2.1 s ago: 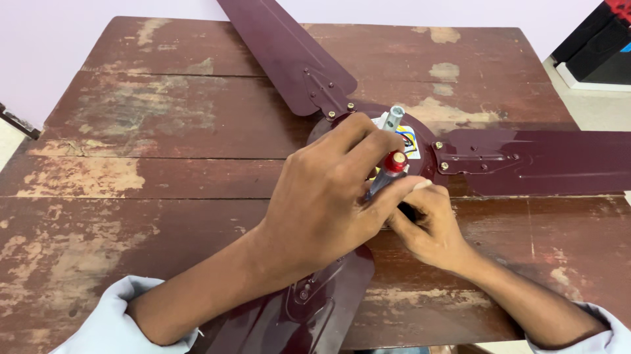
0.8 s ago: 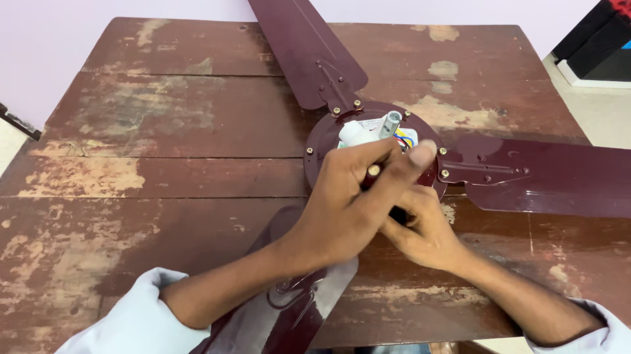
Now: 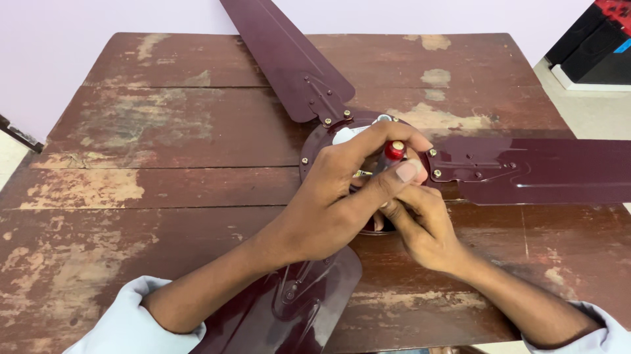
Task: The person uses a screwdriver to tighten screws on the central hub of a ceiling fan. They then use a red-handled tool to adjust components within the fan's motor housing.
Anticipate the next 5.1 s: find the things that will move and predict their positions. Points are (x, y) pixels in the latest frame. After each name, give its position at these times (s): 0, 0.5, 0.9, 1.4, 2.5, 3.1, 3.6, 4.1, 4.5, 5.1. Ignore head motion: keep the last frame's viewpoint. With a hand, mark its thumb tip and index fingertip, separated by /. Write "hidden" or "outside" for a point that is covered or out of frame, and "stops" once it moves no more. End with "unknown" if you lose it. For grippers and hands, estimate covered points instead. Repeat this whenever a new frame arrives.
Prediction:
red-capped screwdriver: (390, 165) (390, 178) (363, 164) (361, 164) (330, 191) (340, 193) stops
left hand: (406, 167)/(420, 153) (416, 182)/(421, 170) (402, 160)/(394, 143) (387, 160)/(383, 153) (326, 129)/(336, 174) (341, 137)/(349, 184) (349, 138)/(351, 187) (349, 131)/(352, 181) (343, 128)/(347, 180) (343, 128)/(345, 181)
right hand: (384, 198)/(368, 198) (377, 215)/(373, 218) (364, 226)/(354, 211) (362, 228)/(353, 212) (363, 217)/(351, 204) stops

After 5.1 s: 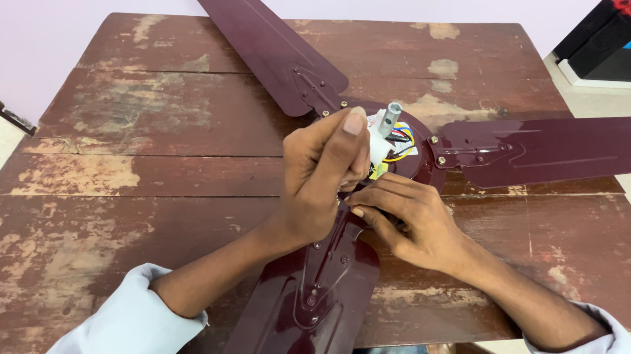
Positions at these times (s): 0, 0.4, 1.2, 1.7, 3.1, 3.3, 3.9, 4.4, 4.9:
red-capped screwdriver: (344, 189) (344, 189) (338, 192) hidden (348, 180) (357, 173) (351, 186) (353, 159) (351, 162)
left hand: (349, 121)/(349, 176) (354, 123)/(351, 177) (376, 149)/(341, 194) (370, 124)/(368, 157) (376, 141)/(391, 172) (391, 108)/(371, 163) (356, 127)/(373, 162) (371, 167)/(380, 147) (374, 162)/(380, 138)
right hand: (364, 214)/(354, 201) (364, 214)/(354, 201) (351, 208)/(341, 207) (357, 196)/(345, 194) (349, 197)/(358, 180) (349, 199)/(341, 198) (355, 194)/(353, 189) (349, 195)/(344, 188) (356, 197)/(348, 188)

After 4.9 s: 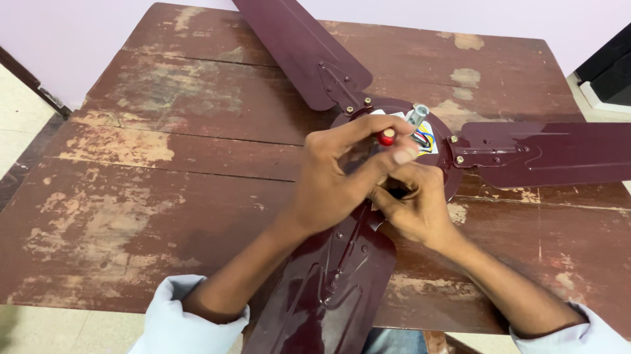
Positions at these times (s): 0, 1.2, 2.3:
left hand: (404, 149)/(411, 128) (386, 152)/(408, 139) (382, 167)/(403, 131)
right hand: (376, 189)/(369, 179) (359, 188)/(365, 187) (363, 191)/(365, 182)

